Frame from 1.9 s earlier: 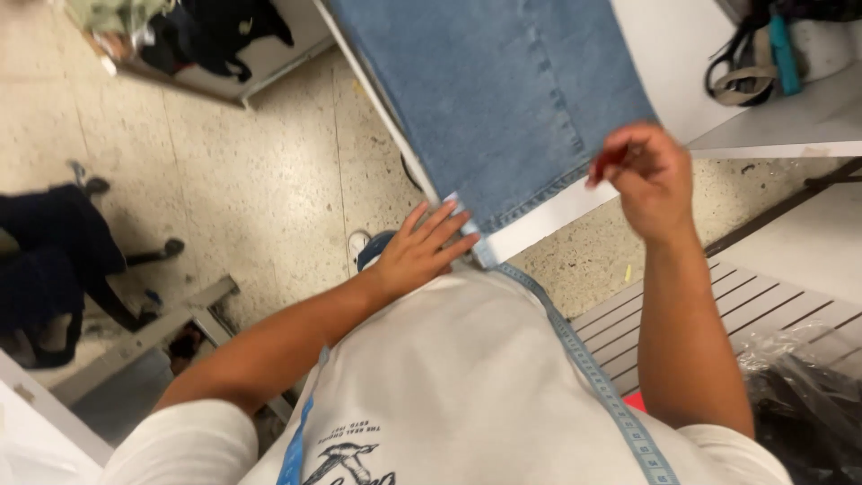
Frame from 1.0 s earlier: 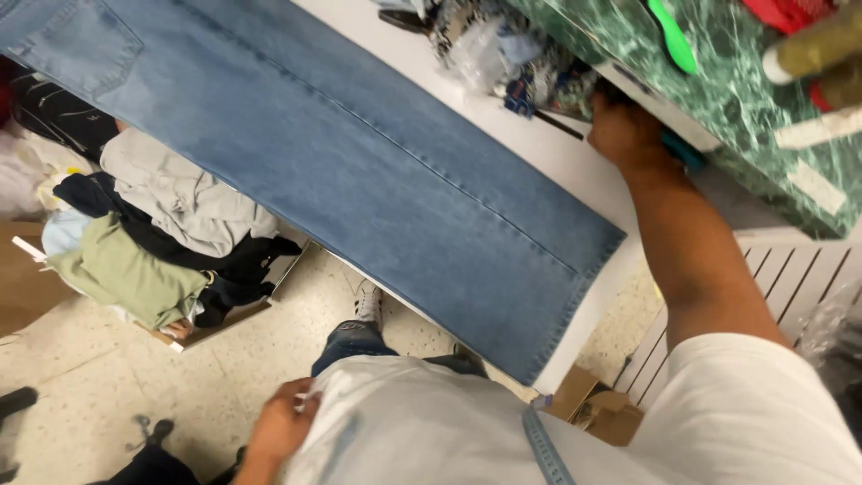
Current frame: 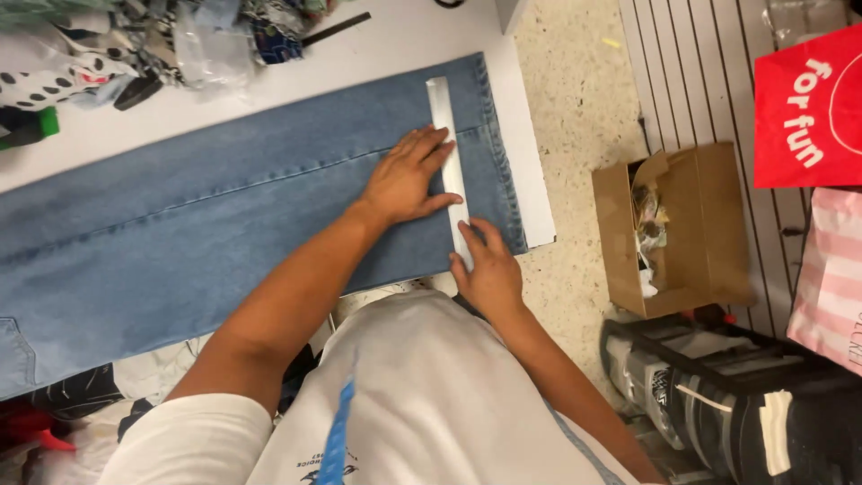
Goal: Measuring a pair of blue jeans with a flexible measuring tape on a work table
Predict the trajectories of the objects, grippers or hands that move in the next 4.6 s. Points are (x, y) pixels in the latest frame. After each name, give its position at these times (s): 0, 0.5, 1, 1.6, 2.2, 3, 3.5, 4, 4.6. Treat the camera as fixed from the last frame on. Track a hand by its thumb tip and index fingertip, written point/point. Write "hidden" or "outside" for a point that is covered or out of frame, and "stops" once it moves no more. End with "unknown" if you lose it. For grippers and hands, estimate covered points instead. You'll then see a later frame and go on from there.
red tailor's chalk: hidden hidden hidden hidden hidden (518, 295) (454, 137) (460, 164) (490, 222)
left hand: (460, 199)/(452, 142) (460, 167)/(437, 116) (466, 204)/(436, 117) (461, 218)/(436, 117) stops
right hand: (453, 257)/(459, 224) (470, 258)/(463, 226) (464, 266)/(477, 247) (466, 276)/(479, 268) (471, 272)/(481, 270) (512, 304)/(497, 290) (458, 146)/(462, 128) (461, 173)/(461, 159) (486, 227)/(490, 207)

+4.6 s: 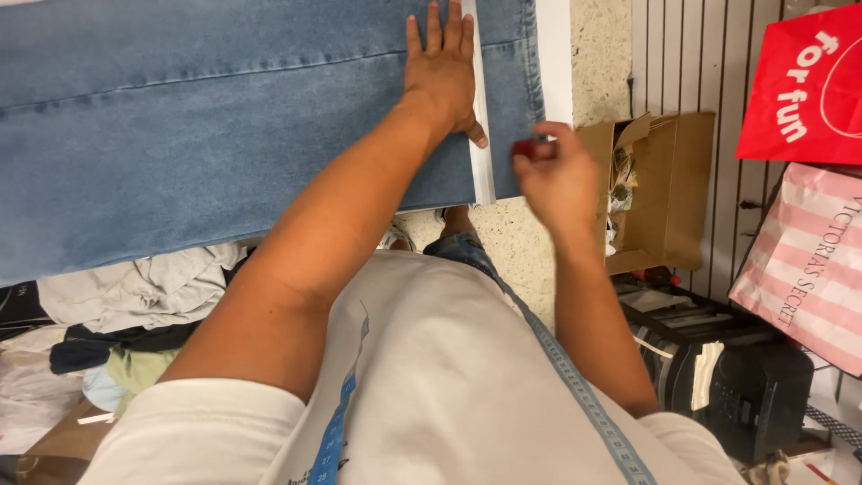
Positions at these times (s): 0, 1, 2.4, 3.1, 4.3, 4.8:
blue jeans: (242, 115) (242, 115) (219, 124) (201, 124) (220, 116) (220, 116)
red tailor's chalk: (525, 150) hidden hidden hidden outside (497, 128)
left hand: (484, 145)/(469, 16) (485, 165)/(473, 37) (500, 143)/outside (472, 138)/(451, 11) (474, 139)/(453, 2) (479, 136)/(456, 3)
right hand: (520, 155)/(527, 132) (543, 173)/(557, 191) (482, 90)/(488, 92) (477, 90)/(479, 77) (512, 1)/outside (494, 134)/(500, 127)

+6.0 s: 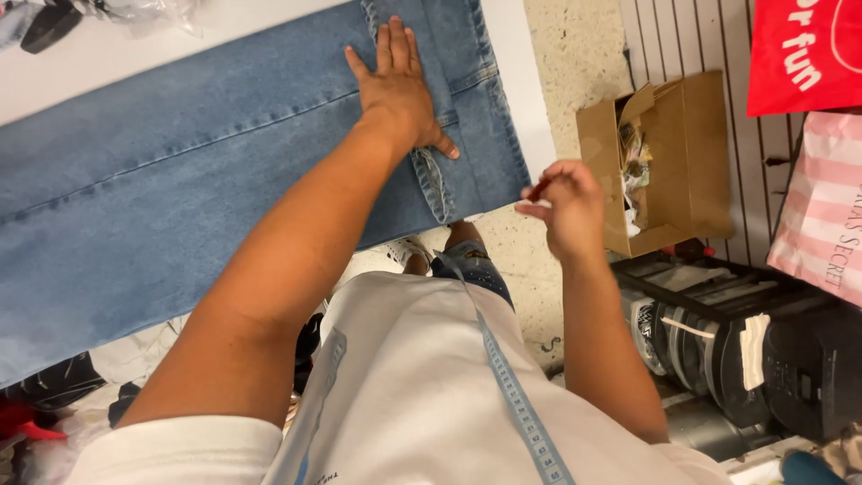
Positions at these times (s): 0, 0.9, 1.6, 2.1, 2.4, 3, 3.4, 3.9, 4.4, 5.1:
blue jeans: (215, 168) (233, 165) (214, 177) (198, 189) (191, 185) (185, 191) (197, 175) stops
red tailor's chalk: (537, 191) (507, 108) hidden hidden hidden hidden (459, 72) (435, 42) outside (484, 195)
left hand: (455, 157)/(411, 32) (451, 159)/(412, 30) (450, 159)/(409, 37) (503, 151)/(471, 21) (434, 153)/(408, 54) (451, 155)/(419, 29) (452, 155)/(407, 24) (446, 153)/(410, 19) stops
right hand: (547, 191)/(547, 175) (477, 93)/(473, 91) (463, 109)/(465, 109) (454, 111)/(448, 106) (449, 120)/(437, 93) (442, 119)/(429, 100) (456, 72)/(448, 52) (433, 48)/(430, 18) outside (477, 191)/(479, 175)

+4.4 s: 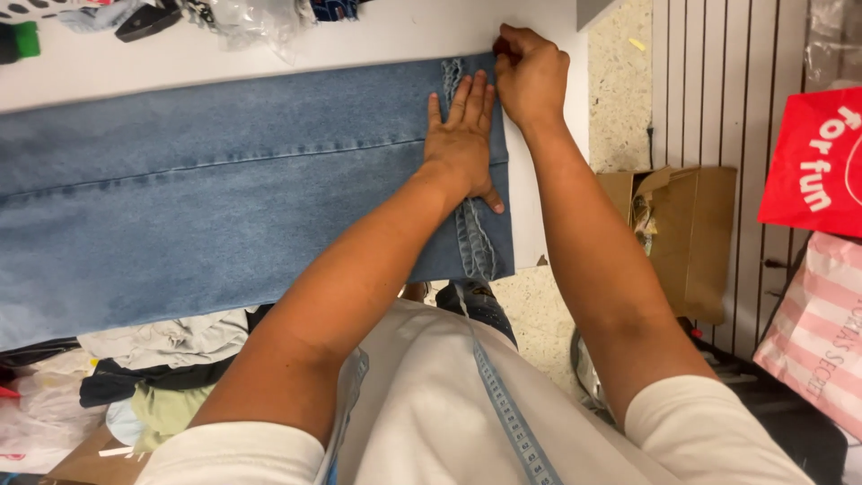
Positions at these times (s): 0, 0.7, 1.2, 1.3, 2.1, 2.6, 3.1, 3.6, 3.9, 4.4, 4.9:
blue jeans: (242, 189) (242, 189) (242, 189) (242, 189) (242, 189) (317, 206) (397, 198) (404, 241) (429, 246) stops
white ruler: hidden hidden hidden hidden (512, 177) (415, 91) (456, 123) stops
red tailor's chalk: (502, 47) (522, 257) (522, 277) (535, 265) (660, 148) hidden hidden hidden hidden hidden hidden
blue measuring tape: (501, 397) (501, 397) (501, 397) (501, 397) (501, 397) (501, 397) (501, 397) (501, 397) (501, 397) (501, 397) (861, 276)
left hand: (497, 214)/(490, 88) (502, 214)/(492, 89) (502, 214)/(492, 90) (501, 212)/(492, 90) (537, 158)/(505, 100) (424, 82)/(381, 67) (510, 354)/(530, 341) (506, 274)/(507, 261) (512, 312)/(516, 294) (624, 309)/(625, 298) (672, 281)/(682, 227)
right hand: (510, 56)/(505, 26) (516, 252)/(520, 237) (518, 276)/(522, 260) (525, 289)/(528, 275) (667, 146)/(664, 123) (545, 219)/(535, 183) (574, 180)/(568, 174) (553, 262)/(582, 239) (585, 243)/(599, 228) (733, 304)/(696, 302) (709, 273)/(669, 251)

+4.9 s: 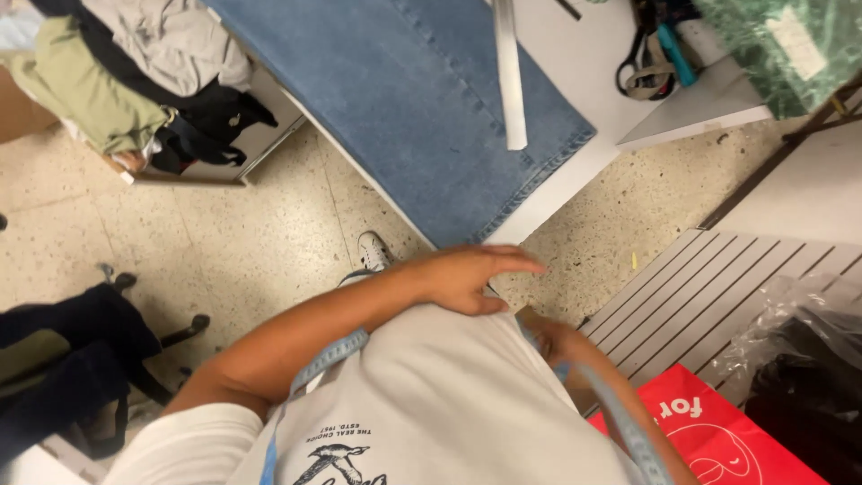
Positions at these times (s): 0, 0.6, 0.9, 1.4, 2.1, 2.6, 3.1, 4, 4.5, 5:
blue measuring tape: (606, 404) (529, 382) (509, 395) (503, 390) (492, 390) (490, 392) (493, 384) (489, 381) (467, 381) (468, 371)
left hand: (504, 311)/(545, 279) (432, 259)/(417, 258) (427, 248)/(412, 253) (416, 259)/(429, 235) (418, 264)/(431, 229) (409, 264)/(433, 230) (406, 263)/(433, 228) (406, 266)/(432, 229) (447, 254)/(460, 216) (472, 240)/(476, 220)
right hand: (526, 364)/(520, 332) (443, 282)/(445, 273) (439, 253)/(438, 259) (451, 224)/(456, 242) (439, 237)/(451, 252) (456, 236)/(443, 220) (452, 227)/(444, 226) (497, 230)/(479, 217) (498, 212)/(500, 239) (498, 222)/(510, 235)

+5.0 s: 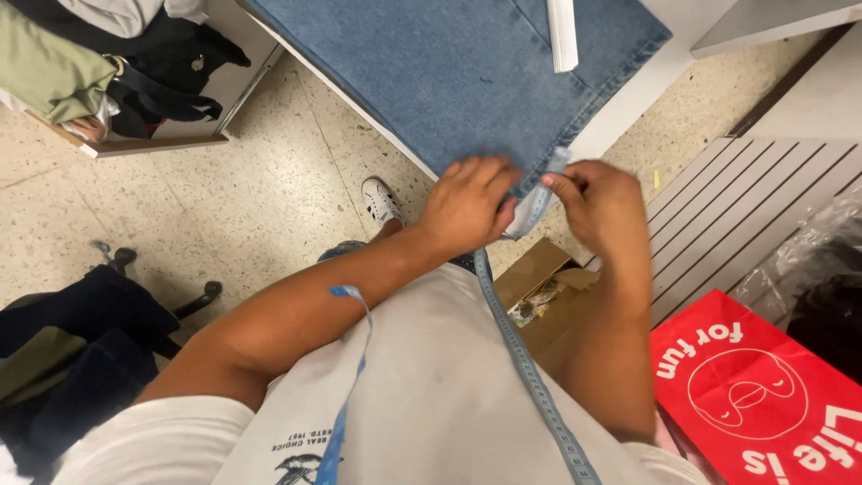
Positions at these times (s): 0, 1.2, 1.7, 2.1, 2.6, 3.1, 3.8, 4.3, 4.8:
red tailor's chalk: hidden hidden (532, 130) (537, 127) (533, 133) (582, 118) (653, 96) (652, 89) (651, 83)
blue measuring tape: (509, 337) (552, 330) (549, 337) (545, 336) (544, 339) (538, 335) (660, 259) (669, 218) (672, 215)
left hand: (512, 201)/(515, 176) (502, 170)/(514, 138) (499, 173)/(515, 139) (500, 173)/(514, 139) (500, 174)/(514, 138) (499, 173)/(511, 139) (563, 127)/(568, 103) (625, 90)/(620, 30) (624, 87)/(623, 28)
right hand: (543, 176)/(555, 190) (519, 146)/(540, 145) (526, 142)/(522, 128) (527, 133)/(528, 118) (520, 138)/(522, 127) (574, 106)/(579, 107) (654, 42)/(647, 77) (634, 31)/(666, 69) (637, 33)/(652, 70)

